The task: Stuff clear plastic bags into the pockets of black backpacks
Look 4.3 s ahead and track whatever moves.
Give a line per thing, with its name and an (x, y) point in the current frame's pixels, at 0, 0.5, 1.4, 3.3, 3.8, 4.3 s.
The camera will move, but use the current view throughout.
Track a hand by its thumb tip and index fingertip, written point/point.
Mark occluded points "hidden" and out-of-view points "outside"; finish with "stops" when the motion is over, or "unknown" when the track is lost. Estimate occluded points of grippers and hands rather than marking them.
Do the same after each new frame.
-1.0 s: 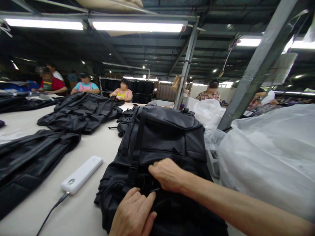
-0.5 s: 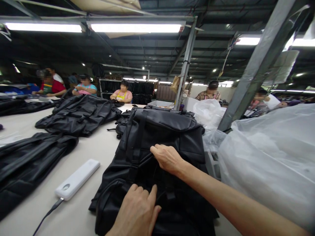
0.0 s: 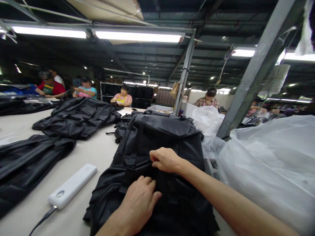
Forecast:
black backpack: (153, 174) (150, 174) (153, 179) (151, 147) stops
left hand: (157, 193)/(156, 191) (141, 221)/(145, 228) (146, 219)/(149, 217) unknown
right hand: (154, 165)/(153, 163) (156, 166)/(150, 166) (162, 161)/(157, 164) (311, 187)/(279, 179) outside (213, 80)/(222, 100)

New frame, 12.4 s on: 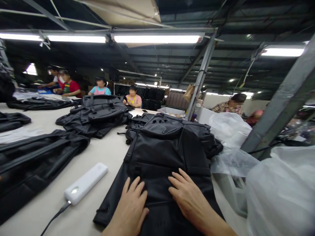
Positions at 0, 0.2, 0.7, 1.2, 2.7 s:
black backpack: (162, 180) (163, 182) (162, 188) (161, 187) (163, 190)
left hand: (144, 208)/(151, 195) (147, 228)/(151, 211) (155, 235)/outside outside (158, 228)/(162, 230)
right hand: (173, 197)/(168, 198) (177, 213)/(171, 206) (174, 216)/(172, 220) outside/(161, 215) (174, 223)/(167, 229)

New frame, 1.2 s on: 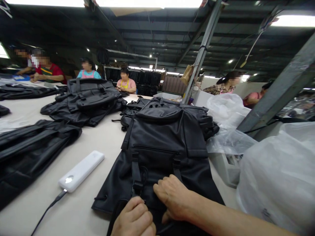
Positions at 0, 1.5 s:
left hand: (157, 230)/(152, 229) (157, 205)/(160, 207)
right hand: (165, 226)/(159, 193) (172, 200)/(165, 204)

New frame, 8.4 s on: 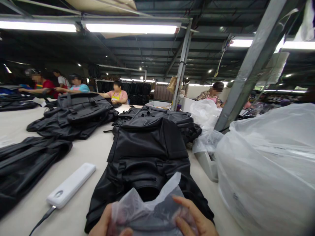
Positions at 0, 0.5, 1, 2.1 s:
clear plastic bag: hidden hidden (140, 234) outside

